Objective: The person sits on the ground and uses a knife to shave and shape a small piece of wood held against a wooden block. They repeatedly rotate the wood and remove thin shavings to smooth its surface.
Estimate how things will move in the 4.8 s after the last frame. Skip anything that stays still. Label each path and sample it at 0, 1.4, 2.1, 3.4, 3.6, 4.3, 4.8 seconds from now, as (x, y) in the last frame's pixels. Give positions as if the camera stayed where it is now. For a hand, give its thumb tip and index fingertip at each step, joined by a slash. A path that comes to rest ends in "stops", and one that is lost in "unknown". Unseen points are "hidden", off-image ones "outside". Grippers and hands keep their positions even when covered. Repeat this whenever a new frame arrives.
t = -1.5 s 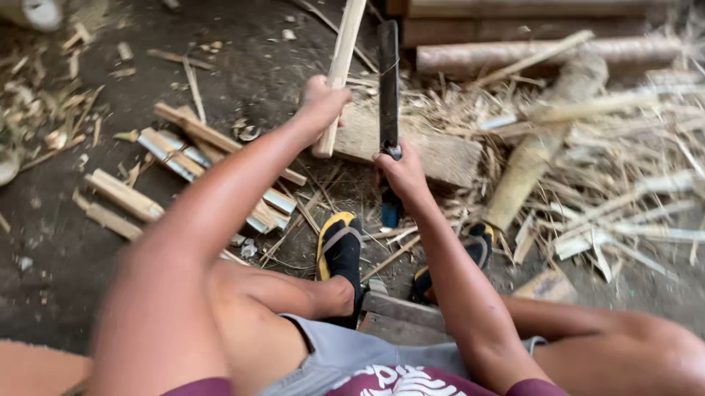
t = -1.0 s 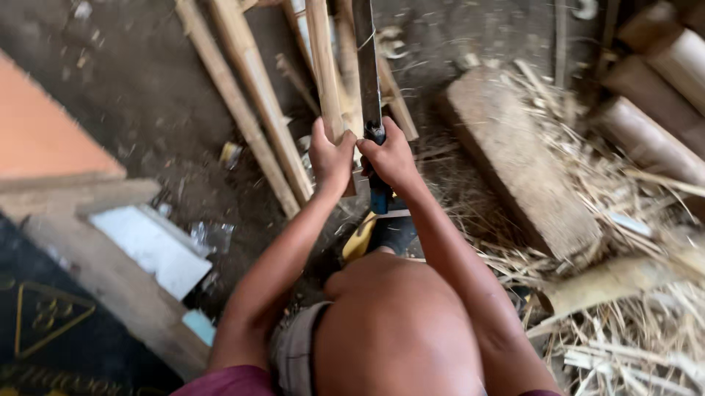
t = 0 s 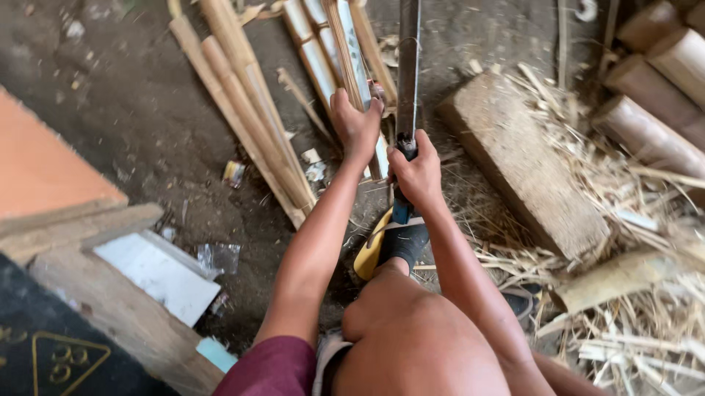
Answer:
machete with blue-tipped handle: (408, 99) outside outside outside outside (684, 243) (670, 242)
split bamboo piece with white inner face: (352, 66) outside (695, 322) (698, 319) (681, 312) (692, 302) (704, 287)
left hand: (375, 98)/(353, 96) outside outside (695, 321)/outside (689, 311)/(693, 301) outside outside
right hand: (391, 150)/(399, 149) (631, 313)/(639, 309) (633, 375)/(661, 380) (620, 362)/(649, 366) outside (603, 331)/(625, 328) (606, 295)/(632, 291)

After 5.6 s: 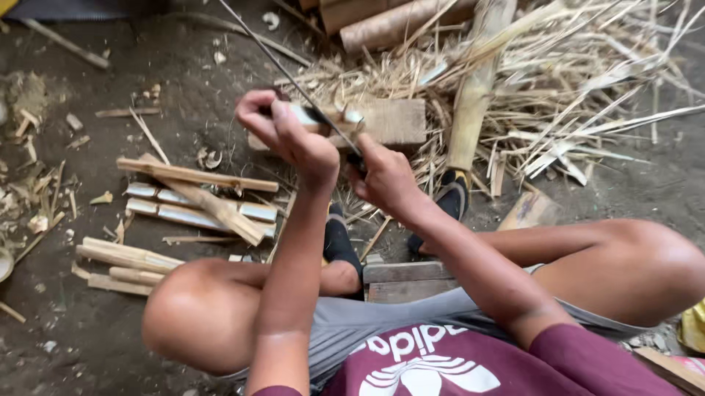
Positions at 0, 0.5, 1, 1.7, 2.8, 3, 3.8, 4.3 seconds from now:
machete with blue-tipped handle: (303, 93) (350, 117) (326, 130) (344, 113) (391, 79) (362, 105) (383, 137) (366, 122)
split bamboo piece with white inner face: (317, 118) (326, 126) (328, 126) (318, 110) (350, 111) (348, 103) (335, 89) (316, 109)
left hand: (280, 118)/(277, 110) (295, 119)/(289, 114) (299, 122)/(289, 115) (287, 92)/(279, 83) (314, 42)/(316, 42) (313, 40)/(315, 38) (308, 53)/(306, 48) (262, 88)/(267, 81)
right hand: (359, 175)/(367, 160) (379, 190)/(385, 174) (368, 191)/(377, 178) (375, 181)/(382, 168) (388, 138)/(393, 138) (386, 162)/(393, 152) (392, 162)/(395, 157) (378, 171)/(387, 161)

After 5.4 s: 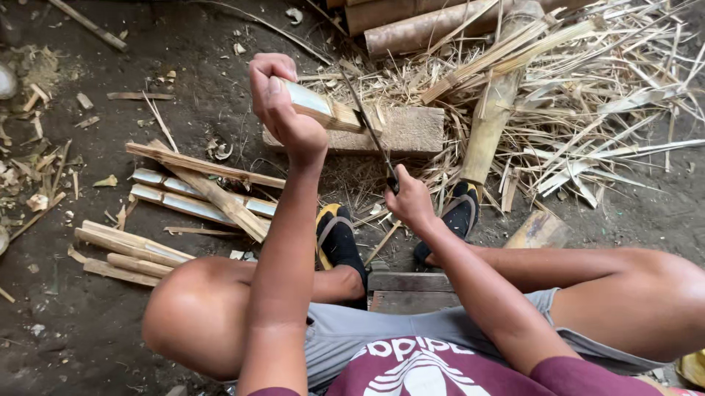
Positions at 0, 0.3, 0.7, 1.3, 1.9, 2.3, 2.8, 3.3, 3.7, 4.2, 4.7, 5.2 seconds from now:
machete with blue-tipped handle: (368, 126) (378, 137) (392, 139) (369, 116) (350, 129) (344, 121) (346, 115) (358, 110) (366, 129) (409, 122) (397, 142) (333, 117)
split bamboo piece with white inner face: (321, 108) (315, 111) (339, 100) (359, 163) (355, 166) (351, 164) (353, 153) (350, 136) (353, 143) (339, 142) (353, 132) (348, 127)
left hand: (283, 85)/(289, 85) (262, 84)/(274, 82) (335, 77)/(313, 53) (338, 157)/(328, 172) (340, 164)/(331, 178) (339, 161)/(333, 174) (337, 147)/(331, 162) (319, 116)/(316, 132) (329, 138)/(323, 152) (313, 119)/(304, 146) (333, 112)/(324, 130) (314, 117)/(306, 136)
right hand: (394, 188)/(403, 175) (401, 190)/(411, 179) (401, 190)/(410, 182) (396, 210)/(409, 197) (389, 207)/(396, 192) (386, 201)/(393, 189) (386, 189)/(396, 175) (390, 169)/(397, 152) (389, 184)/(396, 163) (418, 162)/(422, 149) (408, 185)/(417, 170) (380, 188)/(388, 174)

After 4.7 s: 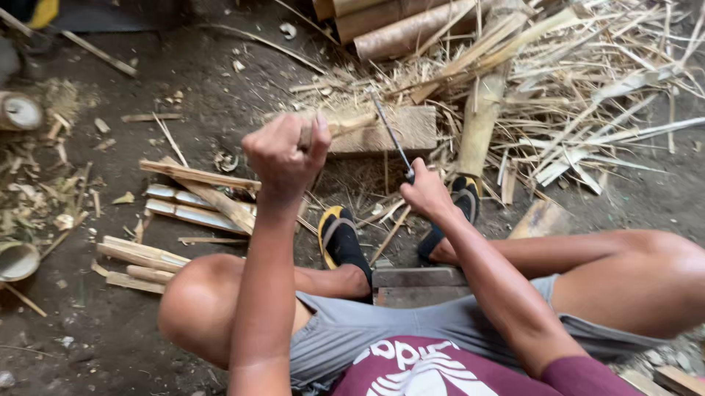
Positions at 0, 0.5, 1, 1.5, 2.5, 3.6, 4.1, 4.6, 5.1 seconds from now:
machete with blue-tipped handle: (392, 137) (322, 114) (315, 119) (342, 137) (389, 136) (318, 121) (342, 137) (351, 133) (377, 123)
split bamboo piece with white inner face: (336, 125) (332, 121) (324, 134) (312, 134) (314, 137) (309, 128) (304, 131) (304, 118) (301, 119)
left hand: (315, 107)/(309, 126) (298, 113)/(293, 133) (291, 126)/(286, 146) (268, 128)/(268, 150) (265, 128)/(266, 147) (261, 109)/(269, 136) (259, 106)/(269, 129) (253, 105)/(261, 131) (245, 94)/(257, 119)
right hand: (405, 179)/(414, 164) (372, 181)/(379, 167) (370, 191)/(373, 175) (377, 181)/(382, 165) (400, 174)/(402, 159) (369, 189)/(371, 178) (372, 192)/(375, 181) (359, 178)/(367, 162) (381, 165)/(386, 145)

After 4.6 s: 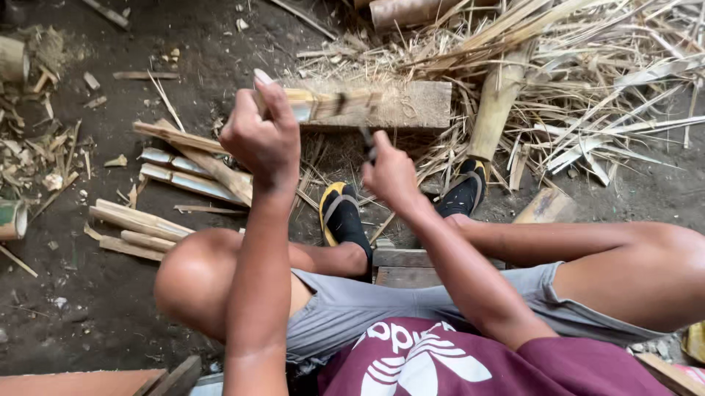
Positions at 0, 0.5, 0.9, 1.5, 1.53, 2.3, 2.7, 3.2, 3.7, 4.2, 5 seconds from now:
machete with blue-tipped handle: (360, 123) (385, 115) (393, 123) (388, 125) (389, 127) (391, 146) (349, 107) (318, 90) (327, 90) (293, 105) (363, 124)
split bamboo piece with white inner face: (315, 106) (312, 107) (310, 109) (321, 120) (322, 121) (335, 105) (348, 123) (343, 116) (339, 122) (326, 127) (308, 117)
left hand: (264, 90)/(271, 118) (256, 79)/(267, 105) (249, 85)/(263, 109) (293, 93)/(275, 84) (289, 91)/(263, 79) (339, 88)/(320, 68) (336, 104)/(323, 114) (309, 112)/(303, 124) (301, 114)/(292, 120) (287, 113)/(283, 117) (258, 105)/(261, 113)
right hand: (366, 170)/(375, 154) (387, 157)/(392, 138) (396, 156)/(404, 145) (405, 169)/(409, 162) (403, 174)/(408, 167) (394, 196)/(404, 186) (383, 185)/(390, 170) (363, 184)/(375, 168) (360, 184)/(367, 162) (358, 176)/(365, 157) (373, 163)/(380, 153)

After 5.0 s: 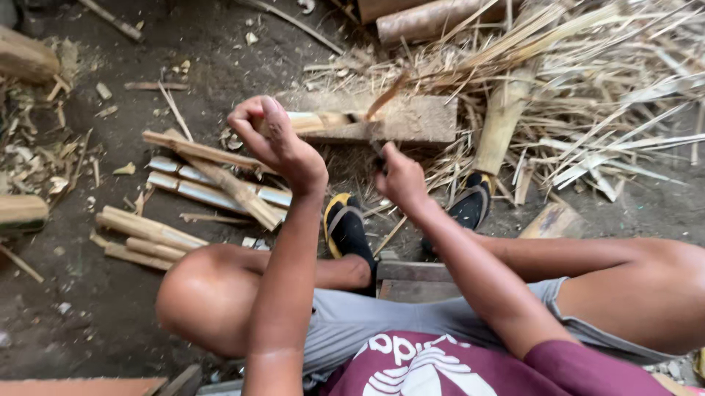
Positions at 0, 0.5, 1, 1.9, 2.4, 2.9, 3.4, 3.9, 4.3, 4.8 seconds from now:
machete with blue-tipped handle: (367, 126) (384, 123) (343, 91) (371, 85) (372, 77) (349, 95) (354, 89) (364, 98) (385, 120) (328, 85)
split bamboo piece with white inner face: (312, 122) (311, 127) (337, 122) (333, 121) (337, 123) (336, 131) (319, 113) (318, 111) (321, 114) (342, 106)
left hand: (261, 109)/(264, 117) (251, 107)/(253, 114) (320, 127)/(309, 116) (327, 135)/(314, 125) (332, 135)/(315, 121) (325, 138)/(311, 124) (291, 119)/(286, 108) (289, 119)/(282, 109) (281, 112)/(278, 106) (311, 110)/(303, 100)
right hand: (376, 166)/(384, 156) (395, 169)/(404, 157) (388, 188)/(394, 174) (384, 185)/(397, 175) (383, 181)/(396, 168) (375, 171)/(386, 155) (381, 167)/(385, 152) (381, 178)/(390, 164) (399, 168)/(407, 155) (377, 176)/(386, 162)

